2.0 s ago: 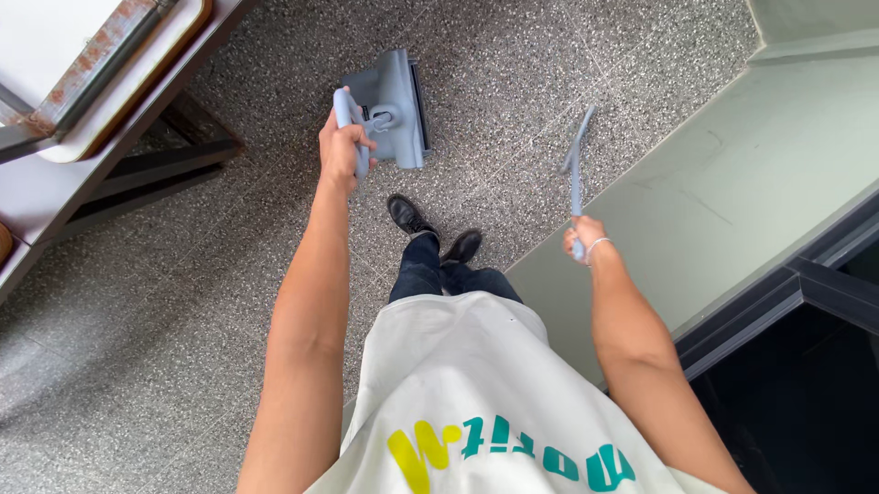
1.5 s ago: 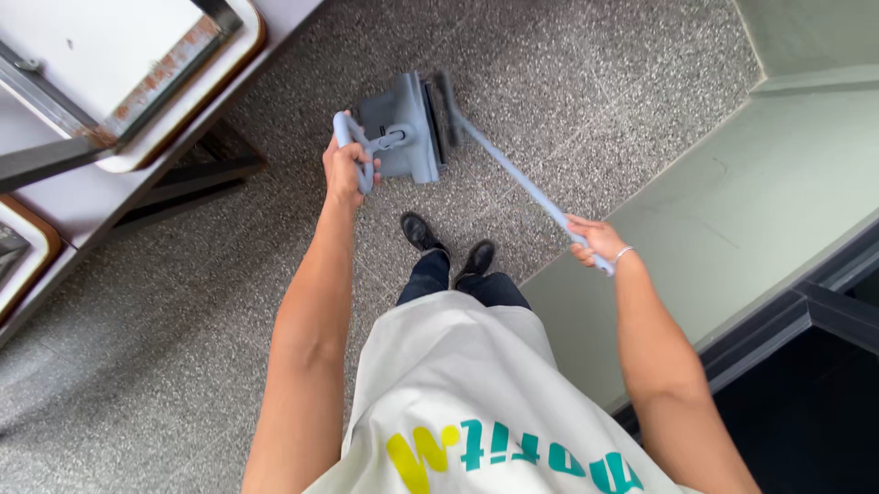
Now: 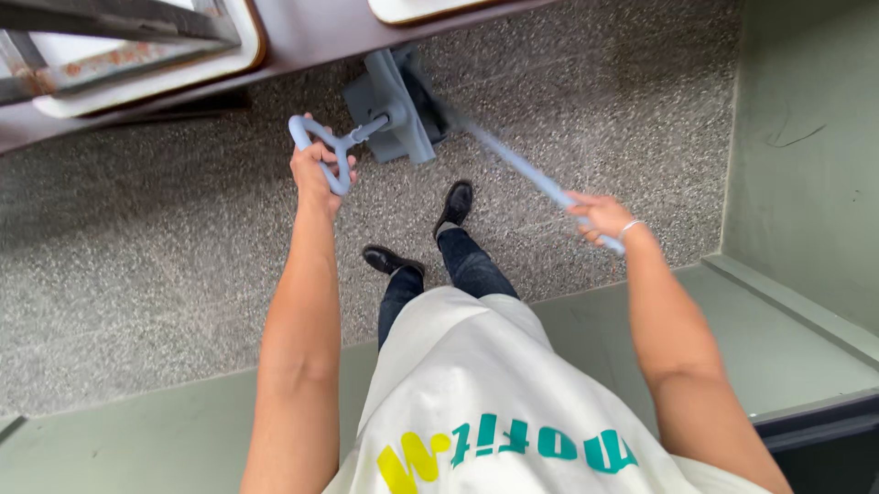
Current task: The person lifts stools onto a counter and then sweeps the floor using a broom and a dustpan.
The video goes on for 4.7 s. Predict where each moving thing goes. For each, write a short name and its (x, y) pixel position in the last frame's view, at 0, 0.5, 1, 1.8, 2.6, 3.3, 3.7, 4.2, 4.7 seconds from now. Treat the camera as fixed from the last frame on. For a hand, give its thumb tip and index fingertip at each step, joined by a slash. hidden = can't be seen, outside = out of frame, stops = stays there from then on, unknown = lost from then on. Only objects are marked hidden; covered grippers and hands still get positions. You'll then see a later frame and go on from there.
gray long-handled dustpan: (389, 117) (376, 105) (359, 135) (327, 175) (309, 186) (285, 208) (287, 211) (241, 199) (211, 201)
gray broom: (511, 158) (600, 28) (487, 116) (485, 88) (435, 145) (406, 174) (400, 192) (387, 94) (317, 107)
left hand: (330, 160)/(308, 118) (297, 191)/(271, 159) (299, 211)/(273, 181) (298, 246)/(271, 221) (295, 263)/(270, 235) (273, 271)/(252, 239) (275, 273)/(254, 241) (216, 284)/(193, 261) (219, 274)/(190, 256)
right hand: (572, 213)/(563, 195) (580, 62)/(598, 56) (510, 175)/(515, 153) (500, 122)/(499, 96) (494, 162)/(489, 146) (475, 222)/(471, 205) (441, 245)/(440, 256) (425, 147)/(428, 125) (381, 129)/(376, 98)

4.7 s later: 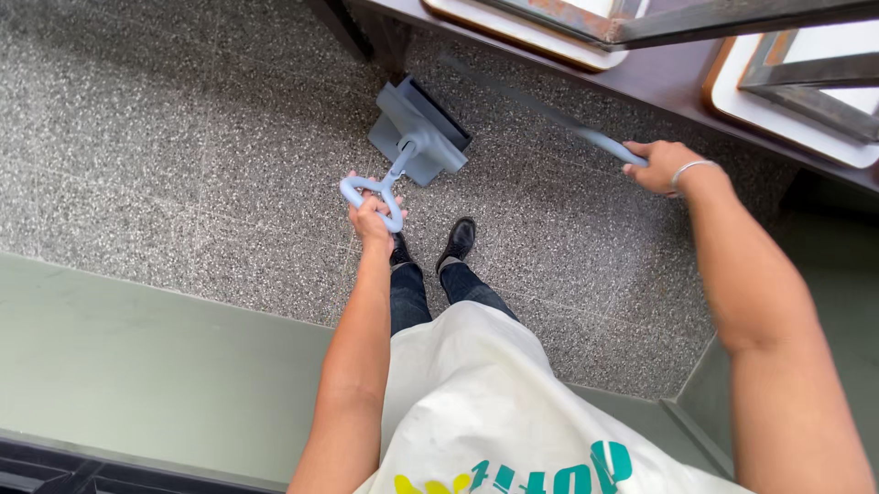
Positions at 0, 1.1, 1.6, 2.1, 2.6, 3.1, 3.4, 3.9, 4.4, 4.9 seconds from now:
gray long-handled dustpan: (413, 141) (378, 160) (395, 140) (370, 126) (366, 127) (363, 130) (364, 132) (347, 160) (366, 177) (372, 127)
gray broom: (570, 125) (478, 223) (507, 224) (529, 165) (497, 141) (505, 102) (468, 122) (494, 229) (421, 255) (548, 217)
left hand: (379, 206)/(352, 174) (322, 209)/(316, 163) (319, 161)/(323, 112) (292, 180)/(280, 142) (321, 195)/(300, 160) (321, 198)/(301, 161) (313, 203)/(296, 165) (296, 185)/(286, 141) (287, 192)/(291, 146) (271, 129)/(269, 82)
right hand: (625, 172)/(623, 147) (521, 302)/(524, 284) (493, 275)/(491, 278) (534, 218)/(531, 215) (522, 196)/(524, 190) (517, 141)/(523, 125) (483, 172)/(488, 170) (498, 306)/(511, 291) (429, 325)/(437, 309) (523, 247)/(525, 247)

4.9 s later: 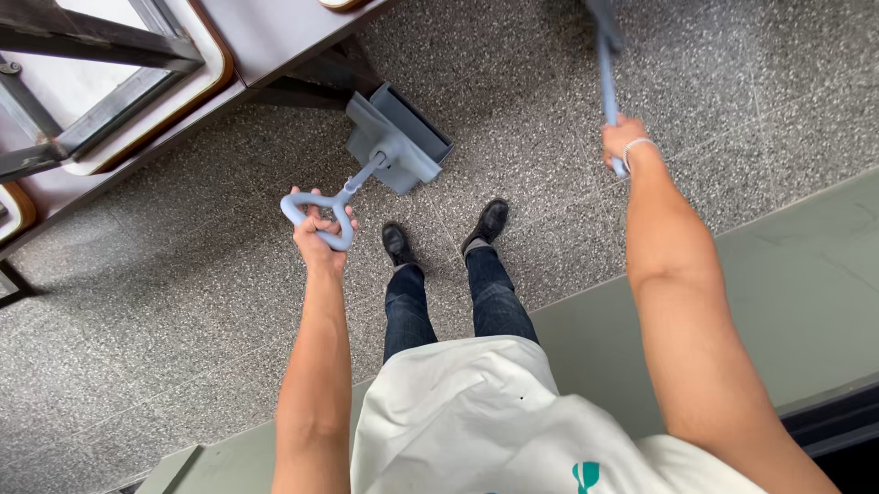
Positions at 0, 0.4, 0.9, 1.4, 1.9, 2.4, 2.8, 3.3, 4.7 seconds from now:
gray long-handled dustpan: (387, 150) (358, 166) (346, 175) (382, 181) (463, 162) (500, 143) (511, 126) (576, 153) (568, 235)
gray broom: (607, 80) (476, 180) (500, 175) (560, 217) (561, 180) (673, 172) (552, 202) (722, 252) (630, 317)
left hand: (322, 220)/(293, 187) (306, 230)/(281, 192) (297, 234)/(288, 187) (300, 225)/(294, 181) (383, 205)/(371, 159) (414, 164)/(403, 116) (439, 143)/(434, 89) (496, 155)/(499, 108) (512, 227)/(520, 182)
right hand: (604, 129)/(606, 128) (543, 225)/(535, 206) (505, 229)/(509, 227) (581, 310)/(585, 291) (568, 247)/(563, 242) (657, 230)/(661, 223) (578, 257)/(572, 245) (688, 300)/(681, 300) (613, 395)/(616, 381)

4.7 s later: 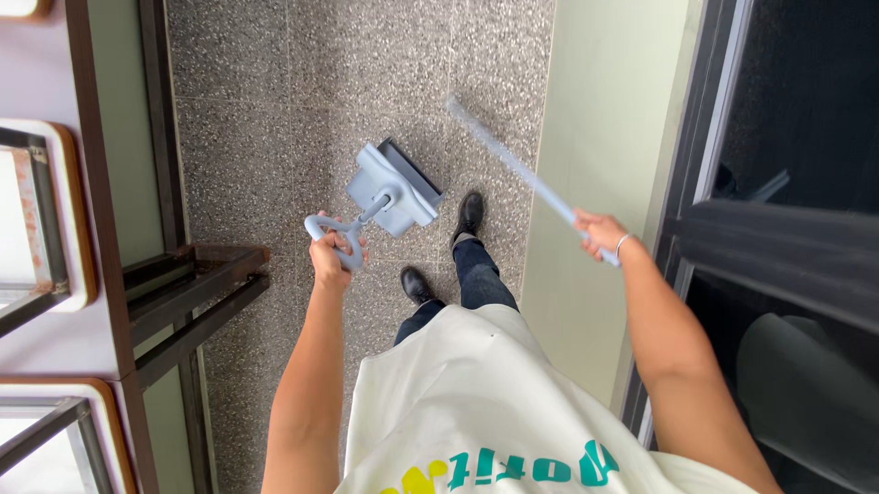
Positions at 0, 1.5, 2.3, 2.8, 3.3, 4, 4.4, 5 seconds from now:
gray long-handled dustpan: (387, 195) (383, 245) (386, 281) (384, 317) (394, 339) (391, 349) (378, 358) (358, 361)
gray broom: (519, 167) (508, 217) (482, 211) (460, 289) (516, 270) (510, 330) (487, 355) (440, 354)
left hand: (342, 242)/(321, 211) (329, 300)/(318, 265) (350, 360)/(333, 337) (355, 382)/(334, 355) (358, 387)/(344, 350) (354, 401)/(342, 362) (337, 409)/(323, 366) (314, 415)/(303, 374)
right hand: (578, 225)/(575, 212) (565, 282)/(562, 266) (535, 264)/(537, 267) (516, 314)/(510, 298) (533, 313)/(531, 308) (513, 375)/(516, 366) (533, 423)/(530, 404) (491, 409)/(485, 389)

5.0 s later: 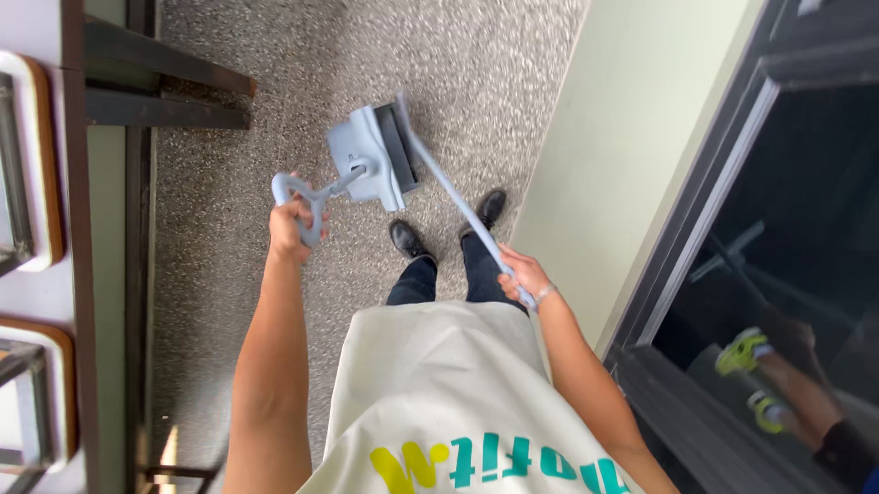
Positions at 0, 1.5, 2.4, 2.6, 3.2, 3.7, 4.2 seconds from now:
gray long-handled dustpan: (364, 165) (267, 237) (209, 249) (216, 242) (235, 246) (242, 283) (249, 288)
gray broom: (453, 192) (363, 160) (320, 113) (313, 156) (350, 147) (407, 202) (387, 274)
left hand: (305, 209)/(294, 169) (269, 309)/(252, 295) (193, 313)/(192, 301) (194, 311)/(186, 300) (200, 320)/(182, 294) (191, 339)/(177, 305) (194, 329)/(190, 290)
right hand: (503, 255)/(496, 241) (435, 153)/(426, 141) (373, 145)/(377, 131) (362, 188)/(360, 167) (389, 193)/(393, 172) (431, 252)/(435, 233) (433, 331)/(436, 312)

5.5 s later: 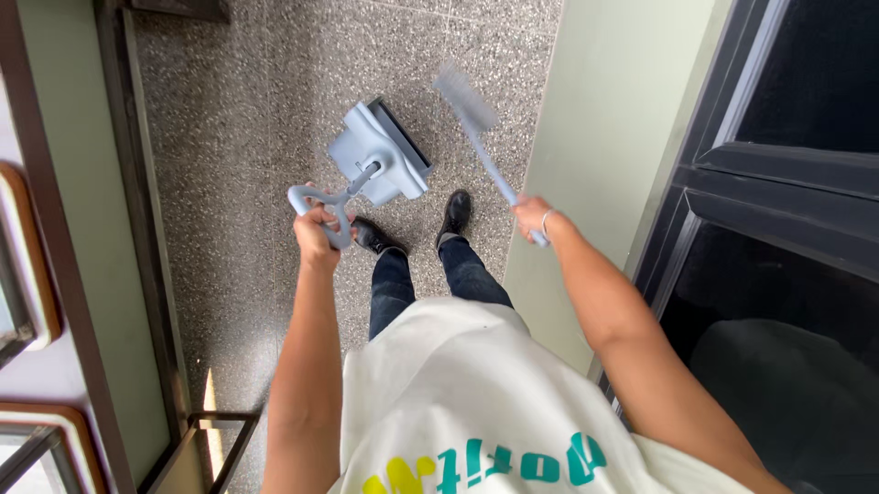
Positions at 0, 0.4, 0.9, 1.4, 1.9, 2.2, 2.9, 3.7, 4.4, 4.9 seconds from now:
gray long-handled dustpan: (375, 162) (385, 172) (381, 192) (373, 200) (352, 218) (347, 218) (310, 236) (263, 200) (230, 206) (177, 213)
gray broom: (485, 155) (530, 121) (474, 202) (497, 196) (514, 232) (445, 251) (415, 258) (375, 182) (348, 151) (317, 71)
left hand: (326, 213)/(308, 180) (327, 235)/(305, 204) (338, 245)/(315, 213) (336, 243)/(329, 210) (303, 249)/(298, 211) (307, 242)/(305, 199) (278, 257)/(280, 222) (228, 266)/(203, 238) (230, 284)/(200, 267) (163, 294)/(131, 276)
right hand: (512, 208)/(512, 200) (582, 170)/(577, 155) (530, 227)/(522, 212) (511, 244)/(510, 240) (521, 293)/(519, 282) (466, 298)/(465, 287) (444, 302)/(442, 288) (449, 215)/(444, 205) (411, 163)/(408, 149) (362, 118)/(362, 116)

